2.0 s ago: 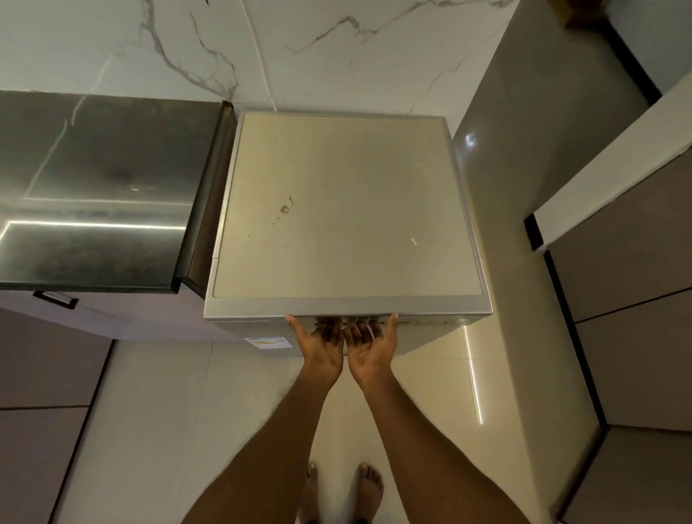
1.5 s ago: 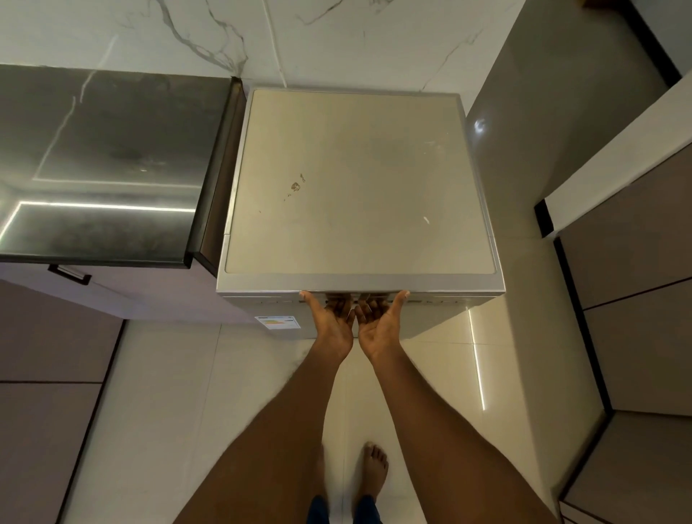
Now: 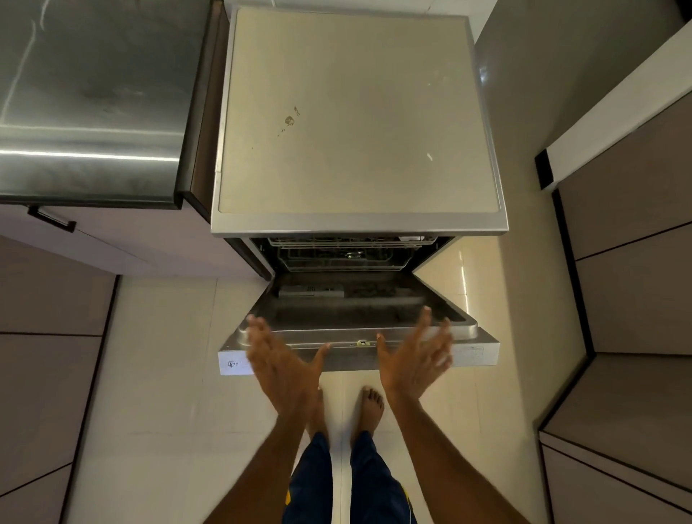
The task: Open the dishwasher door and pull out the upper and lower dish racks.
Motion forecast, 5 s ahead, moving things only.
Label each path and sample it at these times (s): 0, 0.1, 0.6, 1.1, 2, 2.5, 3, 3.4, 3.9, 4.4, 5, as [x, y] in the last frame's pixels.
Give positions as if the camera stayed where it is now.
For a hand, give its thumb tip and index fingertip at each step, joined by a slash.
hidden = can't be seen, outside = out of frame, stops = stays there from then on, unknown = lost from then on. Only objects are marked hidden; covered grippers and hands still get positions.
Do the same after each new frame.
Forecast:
silver dishwasher door: [355, 316] [352, 318] [352, 339] [349, 364] [347, 357] [344, 350] [346, 359] stops
wire dish rack for plates: [346, 259] [346, 259] [346, 259] [346, 259] [346, 259] [346, 259] [346, 259] [346, 259] [342, 249] [345, 256] [348, 284]
left hand: [331, 343]/[273, 322] [327, 347]/[297, 317] [328, 410]/[307, 364] [319, 459]/[314, 423] [325, 463]/[318, 427] [327, 454]/[320, 423] [315, 396]/[306, 369] [327, 299]/[315, 274] [337, 282]/[332, 253] [340, 309]/[333, 278] [329, 356]/[329, 332]
right hand: [375, 334]/[412, 317] [373, 336]/[383, 317] [366, 409]/[368, 355] [362, 459]/[359, 416] [343, 448]/[355, 416] [344, 449]/[353, 414] [369, 397]/[377, 370] [360, 294]/[369, 269] [349, 287]/[356, 255] [356, 311]/[357, 279] [365, 348]/[367, 328]

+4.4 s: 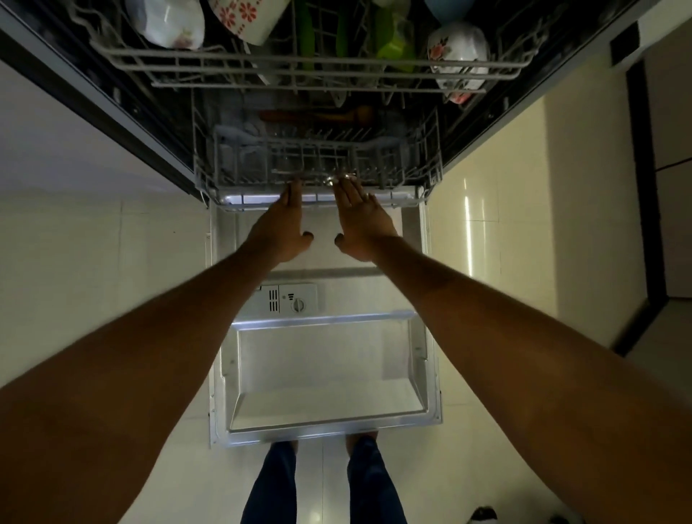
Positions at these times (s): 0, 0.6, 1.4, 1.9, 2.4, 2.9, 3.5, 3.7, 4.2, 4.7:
wire dish rack for plates: [317, 135] [323, 194] [325, 260] [330, 290] [325, 319] stops
wire dish rack for cups: [319, 38] [319, 38] [319, 38] [319, 38] [319, 38] [316, 16] [306, 50] [311, 81] [323, 133] [324, 133]
left hand: [311, 240]/[297, 180] [292, 323]/[292, 281] [273, 377]/[268, 380] [270, 413]/[270, 413] [270, 301]/[271, 301] [219, 50]/[183, 27] [198, 100]/[181, 142] [207, 154]/[195, 191] [210, 245]/[208, 278] [213, 305]/[217, 328]
right hand: [340, 242]/[342, 183] [356, 307]/[360, 271] [383, 369]/[400, 367] [388, 406]/[398, 398] [365, 297]/[364, 298] [388, 58]/[413, 67] [387, 109]/[421, 148] [413, 152]/[431, 183] [425, 235]/[428, 261] [430, 288]/[430, 307]

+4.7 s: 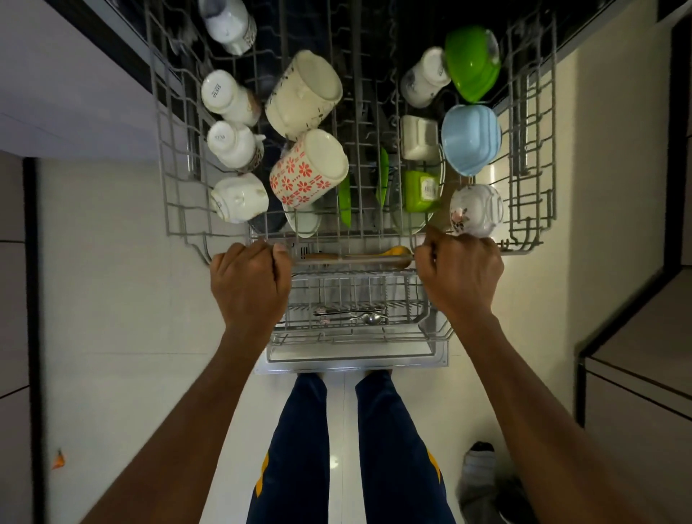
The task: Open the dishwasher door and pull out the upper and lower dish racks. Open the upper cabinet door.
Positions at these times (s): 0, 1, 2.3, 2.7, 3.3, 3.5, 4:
wire dish rack for cups: [357, 119] [357, 198] [372, 311] [372, 311] [372, 311] hidden hidden
left hand: [269, 246]/[271, 264] [270, 348]/[272, 358] [297, 473]/[276, 440] outside/[158, 498] unknown
right hand: [434, 237]/[434, 253] [430, 345]/[428, 351] [431, 436]/[443, 410] outside/[482, 466] unknown

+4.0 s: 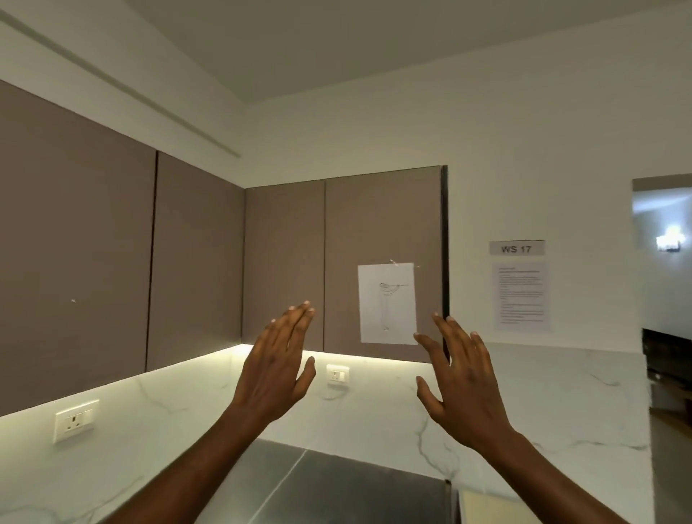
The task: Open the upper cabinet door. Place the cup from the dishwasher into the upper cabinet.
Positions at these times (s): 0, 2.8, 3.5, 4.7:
brown cabinet door with paper sheet: [384, 265] [430, 247] [472, 248] [479, 401]
left hand: [313, 357]/[307, 312] [430, 305]/[428, 298] [507, 311]/[493, 296] outside
right hand: [413, 382]/[418, 339] [422, 256]/[413, 223] [491, 250]/[485, 226] outside

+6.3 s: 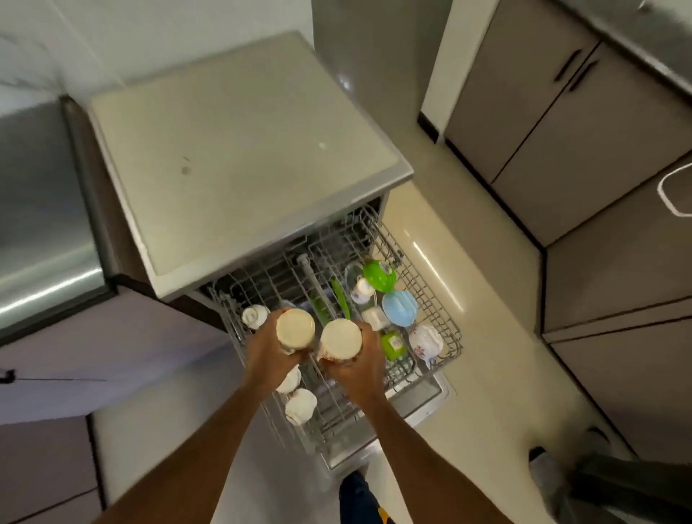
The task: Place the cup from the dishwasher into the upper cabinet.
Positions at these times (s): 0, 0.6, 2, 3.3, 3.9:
cream mug with dark markings: [294, 331] outside hidden hidden hidden
white mug with red flowers: [339, 342] outside hidden hidden hidden
left hand: [312, 355]/[288, 314] outside unknown
right hand: [316, 362]/[347, 327] outside unknown

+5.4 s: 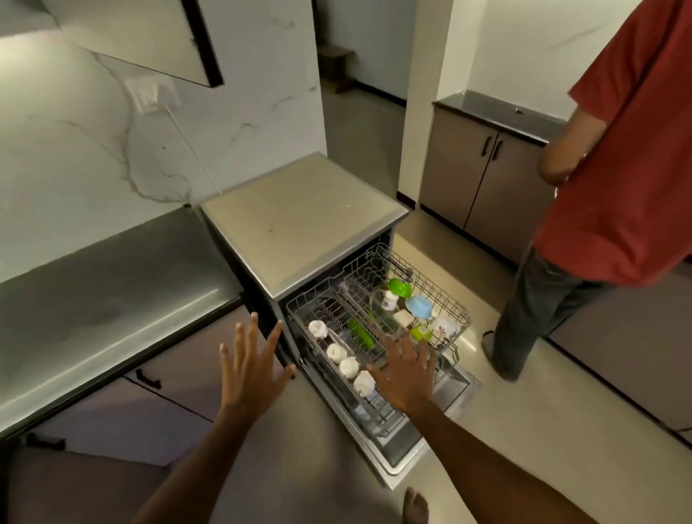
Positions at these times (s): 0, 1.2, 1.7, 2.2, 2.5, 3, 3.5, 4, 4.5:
white teacup with patterned rim: [349, 367] [355, 363] [369, 334] [277, 250] outside outside outside outside outside
white teacup with faint floral print: [364, 384] [362, 383] [392, 342] [334, 247] [139, 194] outside outside outside outside
left hand: [297, 371]/[279, 323] [352, 375]/[351, 351] [377, 345]/[362, 332] [287, 269]/[261, 240] [44, 200]/outside outside outside outside outside
right hand: [369, 364]/[390, 336] [363, 390]/[362, 371] [393, 332]/[391, 334] [320, 270]/[322, 238] [130, 242]/[139, 182] outside outside outside outside

